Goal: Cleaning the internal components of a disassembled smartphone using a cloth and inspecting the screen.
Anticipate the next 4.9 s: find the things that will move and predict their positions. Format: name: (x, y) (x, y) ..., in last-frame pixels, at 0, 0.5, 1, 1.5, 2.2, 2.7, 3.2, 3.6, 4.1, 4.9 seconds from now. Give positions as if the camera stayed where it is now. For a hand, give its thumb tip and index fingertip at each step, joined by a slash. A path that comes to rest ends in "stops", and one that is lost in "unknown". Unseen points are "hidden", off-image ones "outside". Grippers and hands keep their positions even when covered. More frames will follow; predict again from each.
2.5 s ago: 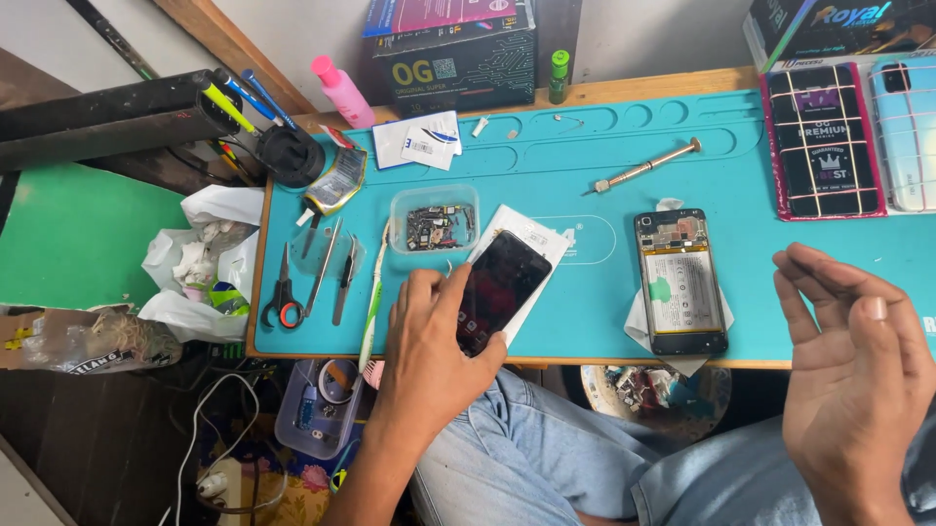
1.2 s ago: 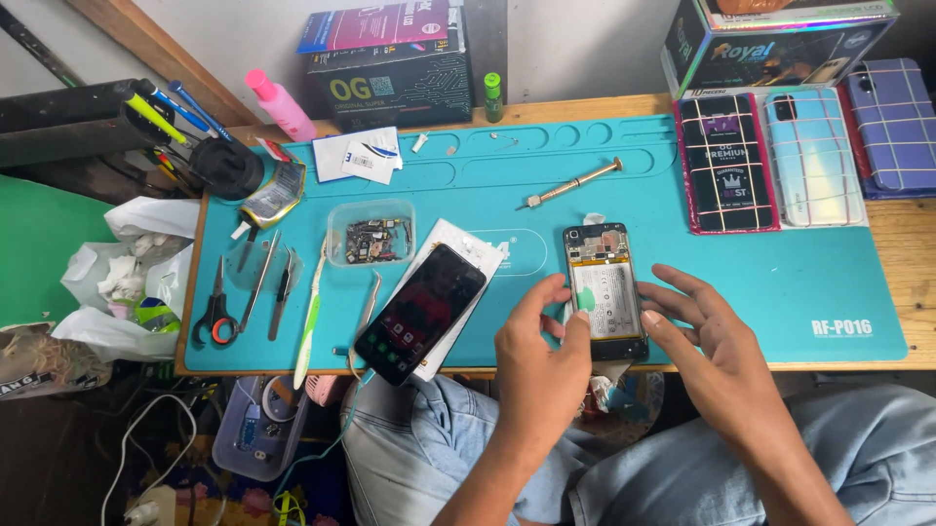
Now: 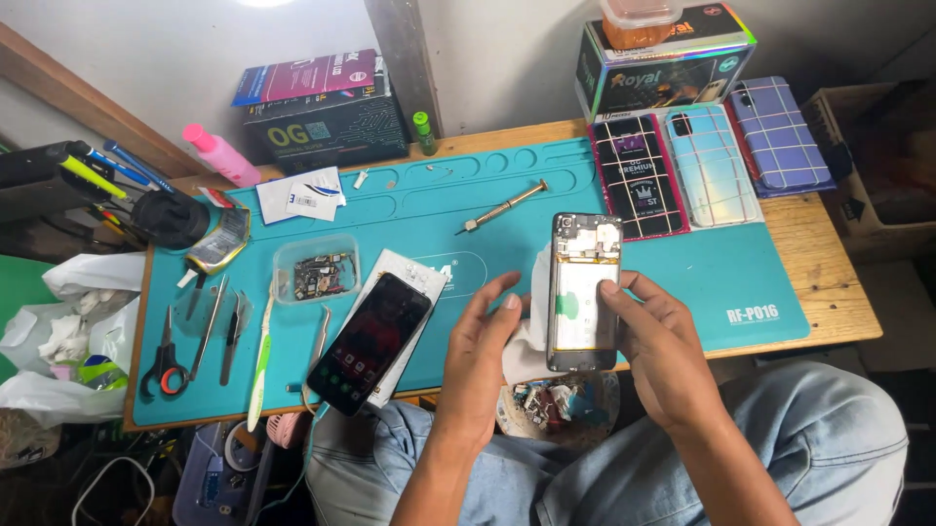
disassembled smartphone with exposed battery: (585, 291) (590, 276) (587, 270) (596, 277) (600, 281) (599, 282) (601, 283) (601, 283) (618, 280) (659, 288)
white cleaning cloth: (529, 333) (517, 319) (543, 309) (550, 314) (554, 319) (553, 319) (555, 320) (555, 320) (538, 307) (582, 323)
left hand: (517, 302)/(526, 281) (499, 298)/(507, 286) (576, 300)/(565, 291) (584, 308)/(573, 296) (588, 312)/(580, 300) (587, 313)/(577, 301) (588, 313)/(579, 302) (591, 314)/(581, 303) (529, 293)/(537, 286) (565, 321)/(565, 322)
right hand: (605, 286)/(596, 283) (613, 267)/(608, 245) (604, 260)/(600, 234) (611, 254)/(611, 243) (611, 254)/(607, 245) (613, 255)/(609, 245) (613, 256)/(609, 248) (612, 256)/(609, 248) (620, 267)/(619, 244) (650, 285)/(642, 225)

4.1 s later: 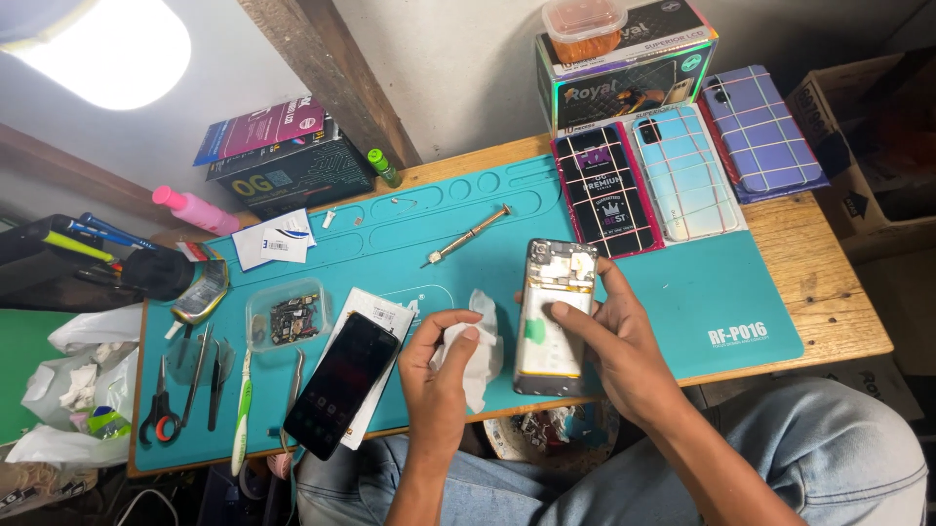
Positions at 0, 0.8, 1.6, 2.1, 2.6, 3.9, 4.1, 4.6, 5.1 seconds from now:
disassembled smartphone with exposed battery: (556, 317) (583, 329) (597, 351) (607, 349) (606, 347) (598, 343) (595, 340) (597, 337) (601, 332)
white cleaning cloth: (474, 351) (491, 376) (525, 357) (535, 359) (548, 363) (500, 377) (499, 374) (528, 331) (541, 323)
left hand: (471, 333)/(481, 324) (491, 368)/(486, 372) (534, 352)/(551, 309) (551, 363)/(546, 318) (552, 355)/(560, 335) (502, 323)/(512, 327) (507, 321)/(516, 334) (548, 314)/(549, 301) (555, 308)/(553, 295)
right hand: (557, 303)/(562, 275) (574, 327)/(575, 258) (558, 352)/(540, 298) (556, 343)/(548, 307) (563, 340)/(554, 315) (583, 333)/(554, 313) (584, 326)/(558, 299) (582, 332)/(557, 272) (582, 334)/(551, 279)

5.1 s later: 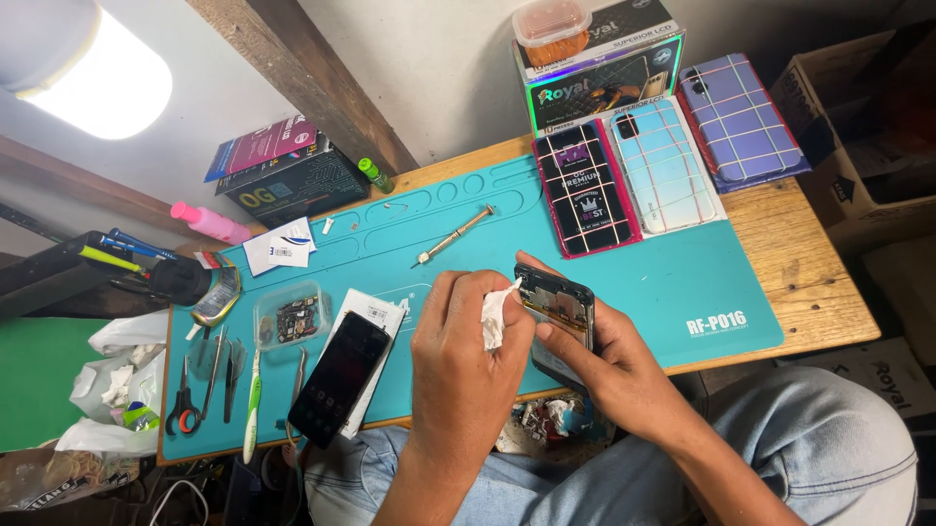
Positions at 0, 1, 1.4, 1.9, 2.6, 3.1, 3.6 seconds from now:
disassembled smartphone with exposed battery: (557, 321) (554, 318) (550, 323) (559, 325) (552, 317) (552, 317) (575, 334)
white cleaning cloth: (496, 314) (491, 327) (497, 330) (489, 328) (489, 325) (490, 331) (474, 365)
left hand: (509, 299)/(506, 287) (505, 304)/(510, 306) (497, 308)/(501, 308) (503, 308)/(504, 301) (508, 310)/(512, 308) (506, 313)/(511, 306) (482, 307)/(487, 313)
right hand: (537, 324)/(512, 273) (539, 334)/(510, 272) (537, 340)/(505, 283) (541, 323)/(521, 272) (541, 333)/(511, 271) (544, 336)/(512, 273) (564, 318)/(535, 292)

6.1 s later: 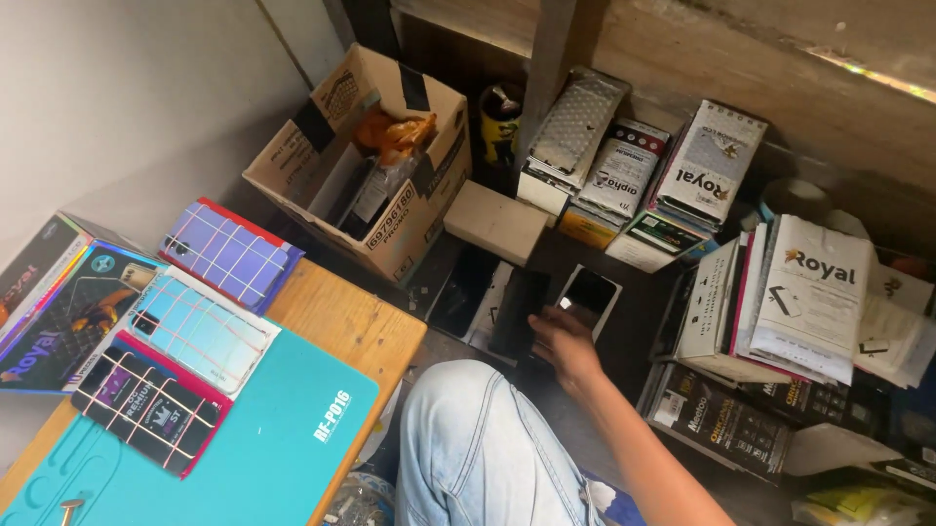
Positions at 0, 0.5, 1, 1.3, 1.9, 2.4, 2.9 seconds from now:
right hand: (528, 314)/(547, 309) (518, 316)/(530, 309) (530, 320)/(535, 308) (469, 331)/(474, 312) outside outside outside

